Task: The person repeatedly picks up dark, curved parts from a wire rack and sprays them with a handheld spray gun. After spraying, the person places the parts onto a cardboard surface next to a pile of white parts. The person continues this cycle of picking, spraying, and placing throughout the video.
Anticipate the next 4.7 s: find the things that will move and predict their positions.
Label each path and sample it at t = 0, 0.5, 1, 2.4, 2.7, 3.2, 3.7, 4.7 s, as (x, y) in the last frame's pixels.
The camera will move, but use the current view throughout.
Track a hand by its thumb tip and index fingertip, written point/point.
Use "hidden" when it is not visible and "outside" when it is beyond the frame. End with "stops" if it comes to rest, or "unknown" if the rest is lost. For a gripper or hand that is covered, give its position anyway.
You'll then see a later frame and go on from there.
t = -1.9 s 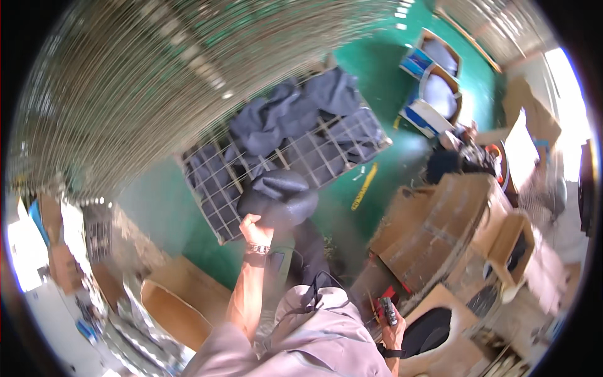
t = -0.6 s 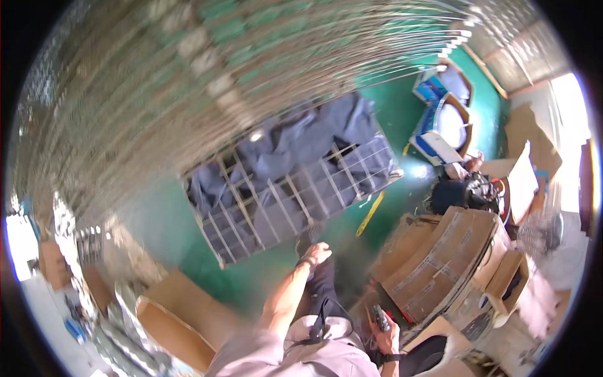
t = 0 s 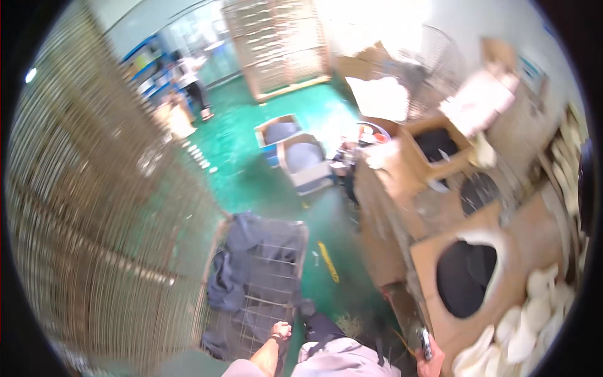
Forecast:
metal spray gun: (425, 343) outside outside (447, 334) (448, 335) (447, 333) (446, 331) (449, 336)
left hand: (291, 327)/(289, 323) (327, 293)/(327, 296) (355, 290)/(357, 287) (467, 238)/(471, 231) (461, 270)/(465, 270) (455, 259)/(454, 252) (462, 257)/(460, 255) (445, 283)/(457, 260)
right hand: (420, 350)/(427, 335) outside outside (443, 341)/(451, 339) (443, 342)/(451, 339) (442, 341)/(451, 338) (439, 340)/(452, 338) (446, 343)/(452, 338)

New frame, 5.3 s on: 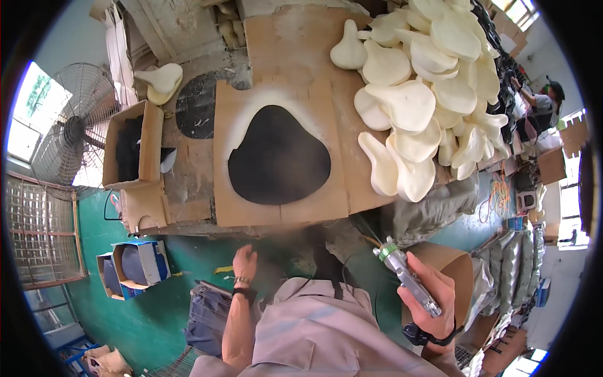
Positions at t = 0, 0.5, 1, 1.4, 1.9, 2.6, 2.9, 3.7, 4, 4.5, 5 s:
metal spray gun: (406, 275) (387, 285) (398, 288) (372, 259) (401, 266) (391, 286) (412, 282) (408, 279) (410, 248) (349, 219) (304, 173)
dark saddle cover: (279, 158) (279, 158) (279, 158) (279, 158) (279, 158) (279, 158) (279, 158) (279, 158) (276, 159) (286, 148) (268, 123)
left hand: (255, 254)/(250, 246) (254, 294)/(250, 290) (251, 272)/(250, 271) (252, 282)/(250, 280) (253, 279)/(252, 279) (255, 279)/(253, 278) (250, 273)/(249, 271) (249, 195)/(242, 189) (244, 192)/(238, 187) (249, 166)/(251, 166) (220, 114)/(221, 105)
right hand: (401, 291)/(408, 255) (388, 300)/(390, 267) (401, 304)/(399, 269) (385, 278)/(375, 236) (400, 278)/(405, 246) (404, 305)/(395, 267) (420, 291)/(420, 258) (406, 289)/(411, 260) (408, 261)/(414, 231) (356, 230)/(346, 202) (307, 180)/(307, 170)

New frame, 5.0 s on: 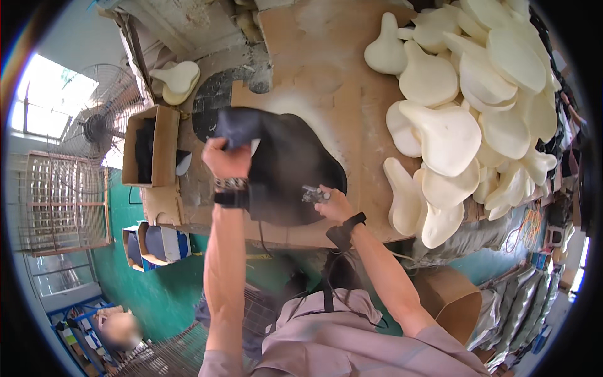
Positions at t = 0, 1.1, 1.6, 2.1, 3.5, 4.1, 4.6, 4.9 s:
metal spray gun: (315, 195) (302, 269) (268, 300) (262, 299) hidden hidden (266, 337) (258, 352)
dark saddle cover: hidden (308, 369) (308, 369) (308, 369) (309, 368) outside outside (287, 371)
dark saddle cover: (269, 151) (214, 361) outside outside (313, 360) stops
left hand: (215, 141)/(218, 128) (245, 357)/(241, 349) (294, 375)/(289, 373) outside (321, 360)/(324, 358) outside outside (306, 367)/(305, 366)
right hand: (316, 204)/(319, 190) (313, 275)/(304, 269) (274, 304)/(268, 298) (268, 302)/(264, 296) (267, 294)/(265, 285) (269, 301)/(267, 290) (270, 342)/(266, 333) (259, 357)/(260, 349)

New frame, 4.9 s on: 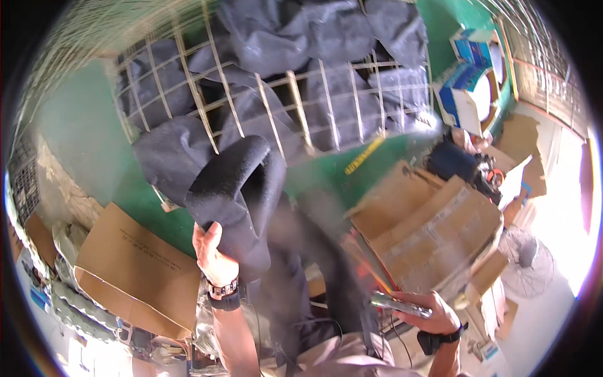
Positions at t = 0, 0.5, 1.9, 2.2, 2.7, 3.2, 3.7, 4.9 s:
metal spray gun: (399, 304) (428, 311) (347, 228) (351, 228) (340, 219) (329, 211) (332, 225) (349, 252)
dark saddle cover: (237, 200) (259, 224) (165, 167) (123, 90) (145, 80) stops
dark saddle cover: (267, 33) (267, 33) (267, 33) (267, 33) (267, 33) (267, 33) (261, 29) (230, 35)
left hand: (208, 229)/(202, 214) (214, 250)/(214, 229) (131, 169)/(140, 157) (85, 131)/(90, 118) (141, 116)/(115, 128) (136, 109)/(123, 113) (233, 63)/(221, 60) (224, 134)/(222, 120)
right hand: (400, 318)/(395, 296) (425, 317)/(417, 298) (350, 238)/(347, 218) (352, 236)/(350, 217) (338, 229)/(337, 212) (338, 226)/(333, 206) (338, 235)/(333, 211) (352, 267)/(356, 236)

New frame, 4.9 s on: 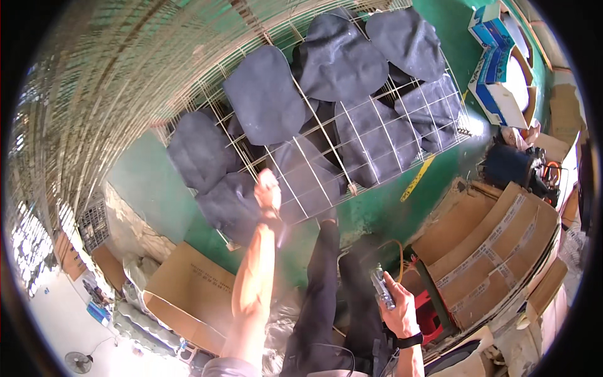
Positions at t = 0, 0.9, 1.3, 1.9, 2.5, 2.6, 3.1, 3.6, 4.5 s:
metal spray gun: (383, 287) outside outside outside outside outside outside stops
left hand: (278, 183)/(274, 172) (339, 260)/(339, 252) (374, 243)/(370, 248) (453, 340)/(456, 340) (450, 341)/(465, 341) (447, 341)/(464, 342) (446, 343)/(461, 341) (448, 352)/(459, 352) (455, 348)/(473, 343)
right hand: (385, 301)/(389, 273) outside outside outside outside outside outside outside outside

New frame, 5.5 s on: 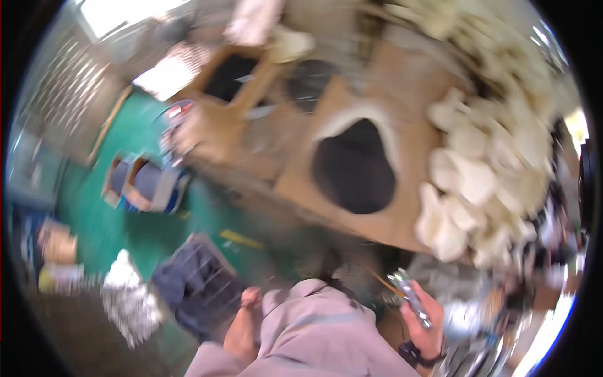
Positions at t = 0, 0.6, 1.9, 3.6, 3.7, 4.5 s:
metal spray gun: (410, 298) (419, 300) (352, 259) (417, 288) (417, 290) (393, 321)
left hand: (260, 291)/(260, 291) (260, 259)/(260, 256) (260, 297)/(259, 296) (249, 267)/(250, 266) (248, 269)/(250, 268) (255, 260)/(256, 255)
right hand: (405, 312)/(414, 286) (411, 310)/(428, 284) (346, 276)/(351, 265) (407, 298)/(428, 276) (408, 299)/(429, 277) (392, 336)/(408, 306)

